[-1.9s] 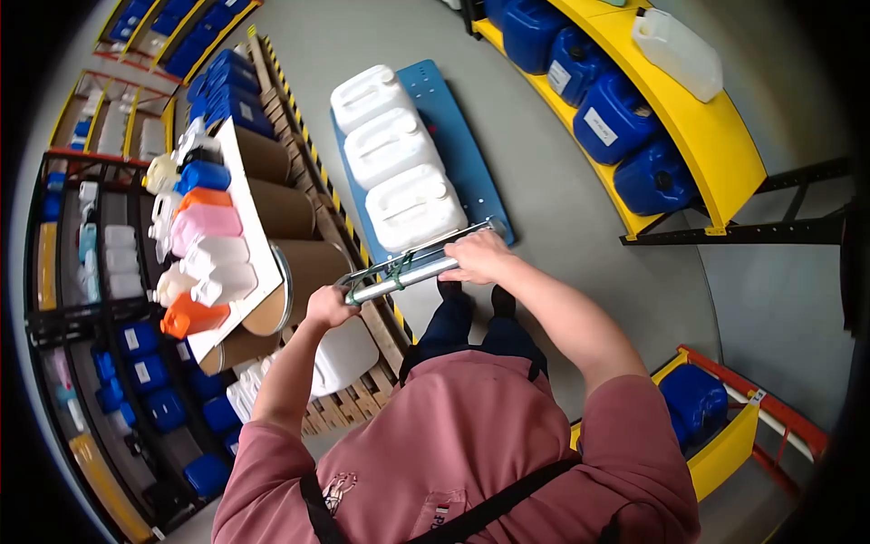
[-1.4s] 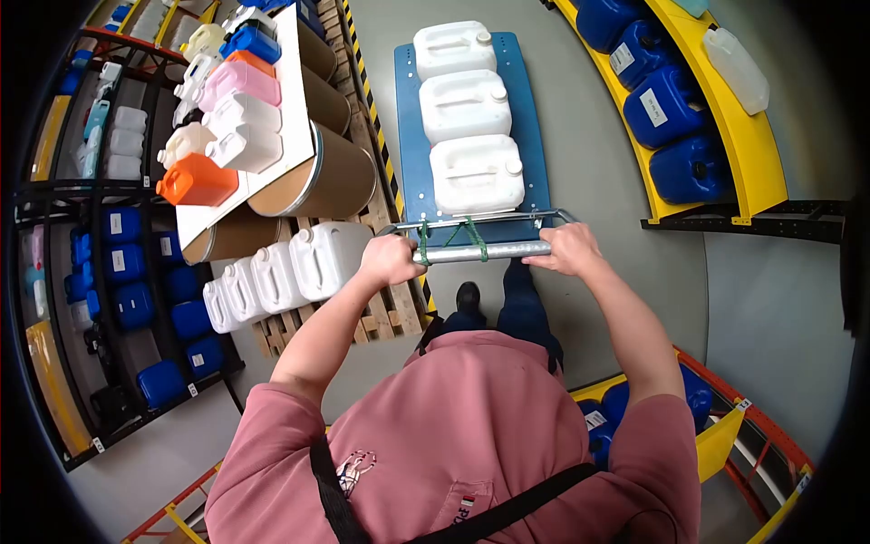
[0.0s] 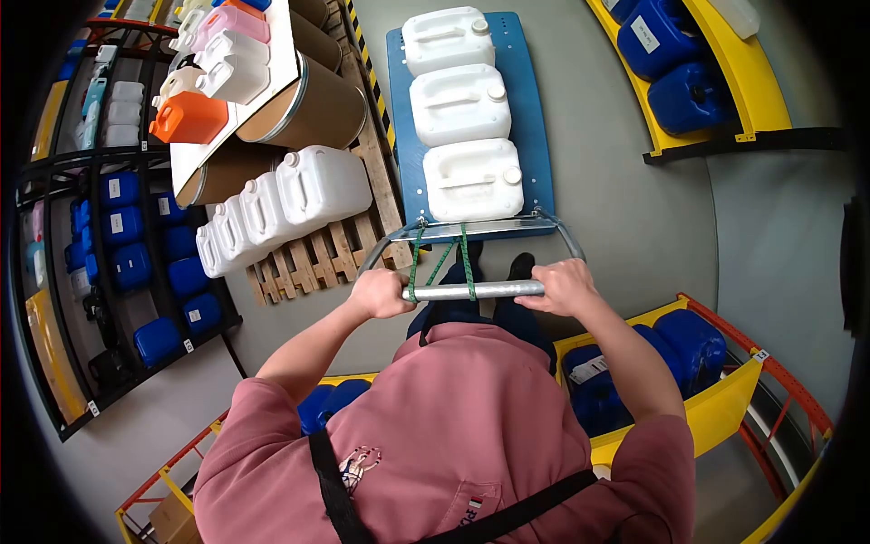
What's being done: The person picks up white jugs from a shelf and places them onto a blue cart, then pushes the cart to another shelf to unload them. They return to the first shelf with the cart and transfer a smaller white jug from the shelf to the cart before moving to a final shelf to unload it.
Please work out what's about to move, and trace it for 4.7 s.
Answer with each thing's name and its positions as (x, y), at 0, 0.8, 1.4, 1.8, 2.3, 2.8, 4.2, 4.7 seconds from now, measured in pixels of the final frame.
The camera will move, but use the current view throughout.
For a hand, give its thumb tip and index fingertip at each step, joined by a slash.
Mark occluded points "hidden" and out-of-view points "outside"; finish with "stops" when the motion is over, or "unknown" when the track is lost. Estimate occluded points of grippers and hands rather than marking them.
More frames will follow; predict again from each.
blue platform cart: (472, 136) (491, 141) stops
large white jug: (473, 181) (461, 164) (514, 149) (744, 281) (744, 469) (723, 486) (698, 488) (694, 486)
left hand: (410, 304)/(398, 297) (395, 235)/(394, 232) (430, 143)/(448, 150) (643, 178)/(633, 179) (756, 400)/(737, 390) (756, 439)/(733, 428) (712, 462)/(727, 461) (707, 470)/(723, 470)
right hand: (520, 299)/(547, 288) (463, 182)/(465, 175) (505, 151)/(518, 148) (767, 352)/(776, 357) (744, 502)/(745, 507) (728, 501)/(734, 503) (703, 500)/(722, 510) (697, 506)/(717, 515)

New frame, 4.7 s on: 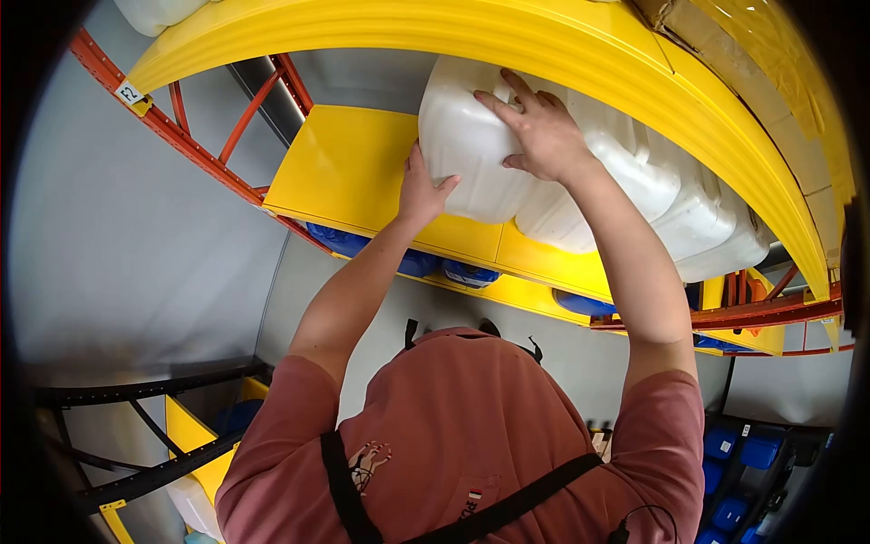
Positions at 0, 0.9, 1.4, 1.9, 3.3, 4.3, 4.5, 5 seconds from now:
large white jug: (483, 143) (512, 125) stops
large white jug: (467, 521) (467, 521) (467, 521) (467, 521) (440, 517) (350, 494) (314, 446) (249, 347)
left hand: (457, 179)/(419, 140) (441, 370)/(422, 363) (528, 506)/(514, 508) (530, 520)/(535, 515) (516, 528)/(522, 527) outside/(403, 540) (340, 519)/(343, 501) (206, 397)/(213, 375)
right hand: (514, 155)/(478, 92) (471, 357)/(431, 349) (491, 467)/(467, 479) (482, 522)/(473, 528) (451, 537)/(449, 537) outside (267, 524)/(258, 526) (174, 382)/(162, 381)

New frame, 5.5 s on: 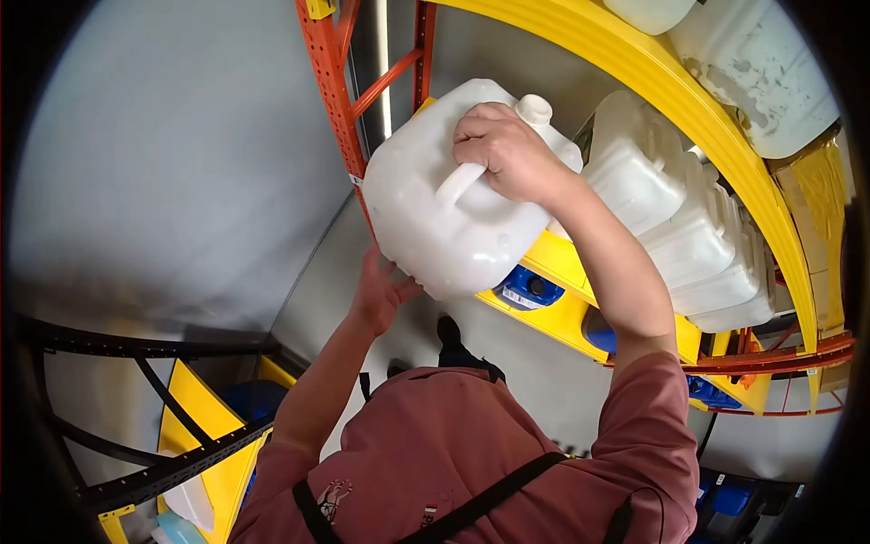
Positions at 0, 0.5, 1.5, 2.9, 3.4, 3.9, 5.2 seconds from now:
large white jug: (465, 190) (538, 109) (574, 86) hidden hidden hidden (671, 420)
left hand: (379, 240)/(385, 241) (498, 200)/(444, 142) (529, 144)/(492, 107) outside outside outside outside
right hand: (487, 163)/(464, 162) (544, 100)/(532, 99) (581, 125)/(568, 74) (439, 511)/(414, 510) outside outside outside

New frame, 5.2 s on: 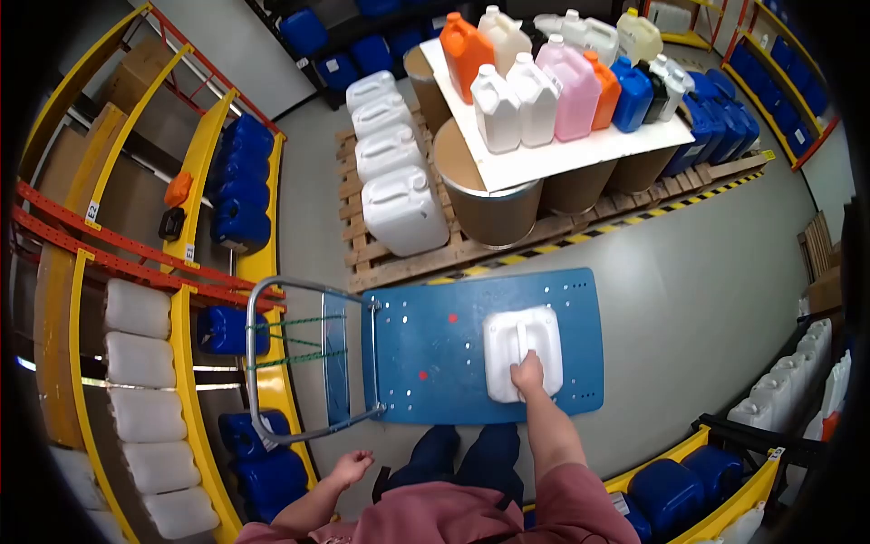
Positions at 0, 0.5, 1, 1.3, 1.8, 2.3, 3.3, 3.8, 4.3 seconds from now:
large white jug with green label: (523, 354) (540, 360) (576, 378) (525, 383) (212, 432) (220, 482) outside outside outside
left hand: (370, 458)/(370, 455) (402, 428)/(402, 425) (401, 427)/(430, 417) (315, 472)/(361, 459) (189, 537)/(190, 514) outside outside outside outside
right hand: (514, 365)/(526, 358) (532, 371)/(539, 359) (553, 527)/(553, 513) outside unknown

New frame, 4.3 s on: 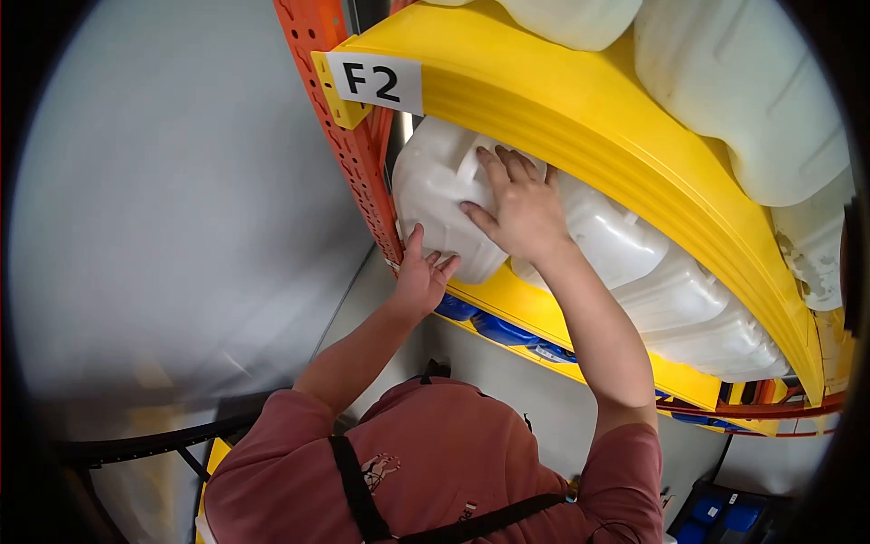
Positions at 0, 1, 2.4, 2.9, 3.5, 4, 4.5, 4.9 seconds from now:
blue platform cart: (489, 532) (489, 532) outside outside outside outside stops
large white jug with green label: (459, 197) hidden hidden (559, 242) stops
left hand: (416, 224)/(426, 228) (605, 439)/(611, 424) (644, 485)/(636, 484) (635, 492)/(626, 486) (608, 517)/(605, 510) (597, 514)/(595, 506) stops
right hand: (478, 200)/(486, 157) (609, 528)/(631, 530) (579, 531)/(574, 536) (567, 543)/outside outside outside stops

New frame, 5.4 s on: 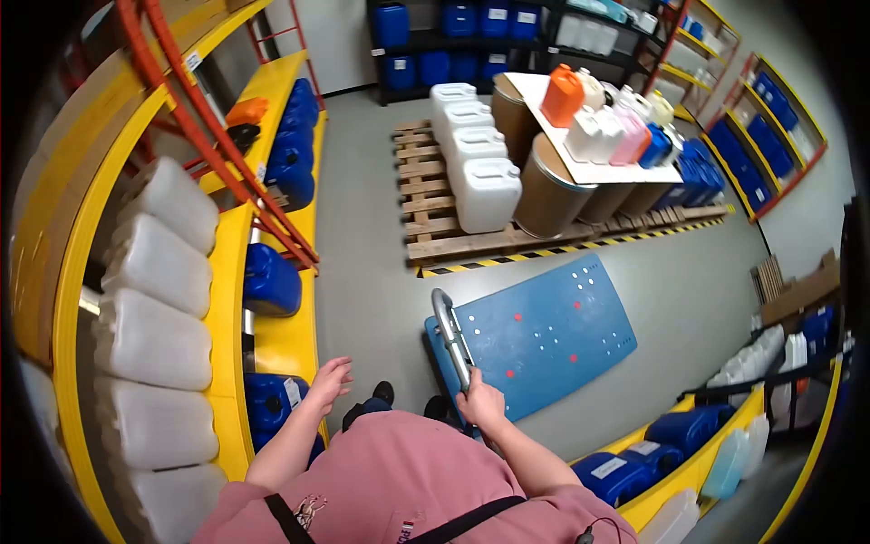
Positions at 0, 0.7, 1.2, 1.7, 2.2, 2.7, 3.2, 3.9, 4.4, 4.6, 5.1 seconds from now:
blue platform cart: (541, 337) (522, 297) (514, 270) (542, 254) (592, 252) (640, 249) (658, 220) (691, 209) (726, 225) (733, 225) (749, 215)
left hand: (350, 366)/(353, 360) (420, 323)/(450, 311) (419, 284)/(425, 278) (452, 246)/(459, 241) (508, 233)/(515, 227) (560, 221)/(564, 213) (601, 207)/(604, 200) (654, 201)/(658, 196) (697, 216)/(698, 212) (708, 219)/(709, 215) (729, 210)/(729, 206)
right hand: (463, 393)/(474, 371) (461, 413)/(477, 412) (443, 371)/(454, 376) (472, 326)/(484, 333) (532, 297)/(541, 311) (585, 280)/(591, 291) (624, 262)/(629, 271) (677, 251)/(680, 258) (717, 260)/(720, 266) (727, 261)/(731, 265) (747, 245)/(748, 249)

